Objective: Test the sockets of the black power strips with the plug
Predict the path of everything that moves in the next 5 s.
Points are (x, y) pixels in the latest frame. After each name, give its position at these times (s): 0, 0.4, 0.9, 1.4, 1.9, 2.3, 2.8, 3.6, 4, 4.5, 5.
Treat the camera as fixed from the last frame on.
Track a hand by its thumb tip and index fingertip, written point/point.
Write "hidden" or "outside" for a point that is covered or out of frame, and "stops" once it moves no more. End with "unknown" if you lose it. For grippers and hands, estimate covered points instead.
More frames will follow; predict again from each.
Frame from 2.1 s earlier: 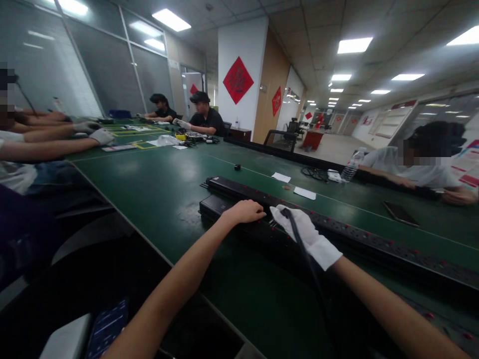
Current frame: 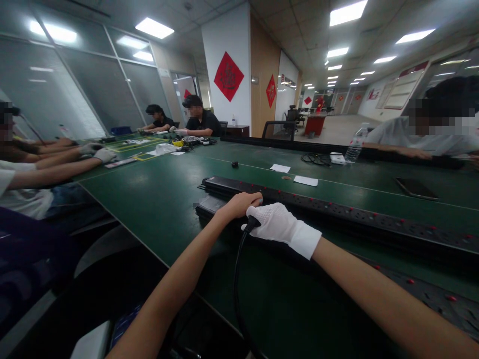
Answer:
black plug with cable: (253, 222) (253, 222) (253, 221) (253, 221) (253, 222) (253, 222) (253, 222) (253, 223) (253, 222) (253, 222) (276, 191)
left hand: (260, 201)/(259, 203) (260, 201)/(259, 203) (259, 202)/(258, 205) (259, 202)/(260, 201) (259, 201)/(260, 201) (258, 200)/(260, 200) (259, 200)/(261, 200) (254, 193)/(253, 192) (255, 191)/(253, 189) (255, 192)/(255, 188) (247, 197)/(251, 197)
right hand: (247, 226)/(253, 219) (247, 225)/(253, 219) (248, 226)/(253, 219) (248, 226)/(253, 219) (248, 226)/(254, 219) (247, 226)/(253, 219) (248, 226)/(254, 219) (249, 226)/(254, 220) (248, 227)/(253, 220) (247, 226)/(254, 219) (275, 177)/(270, 186)

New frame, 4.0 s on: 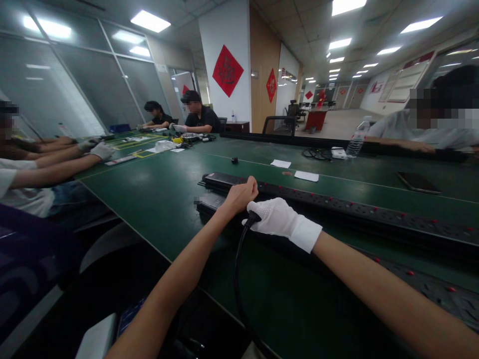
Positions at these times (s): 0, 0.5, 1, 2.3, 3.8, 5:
black plug with cable: (254, 217) (254, 218) (277, 187) (245, 207) (236, 215) (228, 225)
left hand: (255, 187)/(253, 185) (255, 188)/(255, 185) (247, 194)/(252, 194) (239, 204)/(244, 207) (237, 202)/(243, 204) (239, 200)/(243, 202)
right hand: (249, 222)/(254, 216) (248, 221)/(254, 215) (276, 173)/(270, 182) (237, 206)/(243, 201) (236, 215)/(236, 210) (232, 225)/(227, 219)

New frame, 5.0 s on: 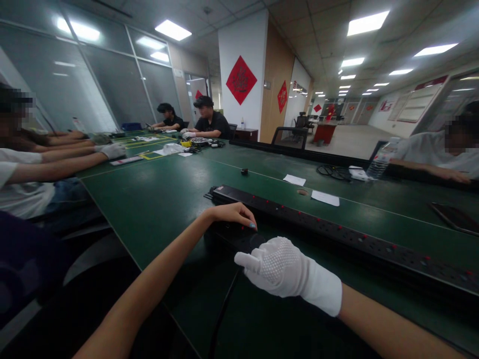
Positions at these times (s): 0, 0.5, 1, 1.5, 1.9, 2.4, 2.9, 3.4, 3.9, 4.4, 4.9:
black plug with cable: (241, 267) (242, 267) (241, 266) (241, 267) (241, 268) (249, 256) (255, 247) (255, 247) (256, 241) (259, 240) (261, 231)
right hand: (247, 269)/(241, 257) (246, 271)/(239, 257) (248, 271)/(239, 257) (247, 271)/(239, 256) (247, 271)/(239, 257) (245, 261)/(250, 248) (248, 247)/(253, 234) (247, 248)/(253, 233) (249, 237)/(254, 231) (250, 235)/(260, 234) (248, 223)/(256, 224)

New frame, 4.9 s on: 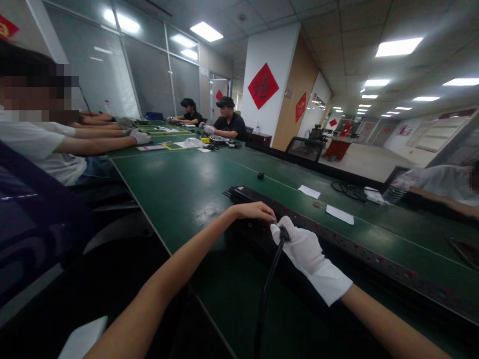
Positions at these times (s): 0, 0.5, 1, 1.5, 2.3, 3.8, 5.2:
black plug with cable: (284, 235) (262, 230) (260, 240) (263, 236) stops
left hand: (273, 221)/(276, 224) (273, 216)/(274, 221) (275, 224)/(277, 227) (269, 230)/(278, 230) stops
right hand: (273, 226)/(278, 228) (257, 226)/(263, 221) (256, 235)/(261, 230) (259, 238)/(261, 232) (256, 238)/(259, 226) (256, 242)/(263, 229) (257, 241)/(263, 229)

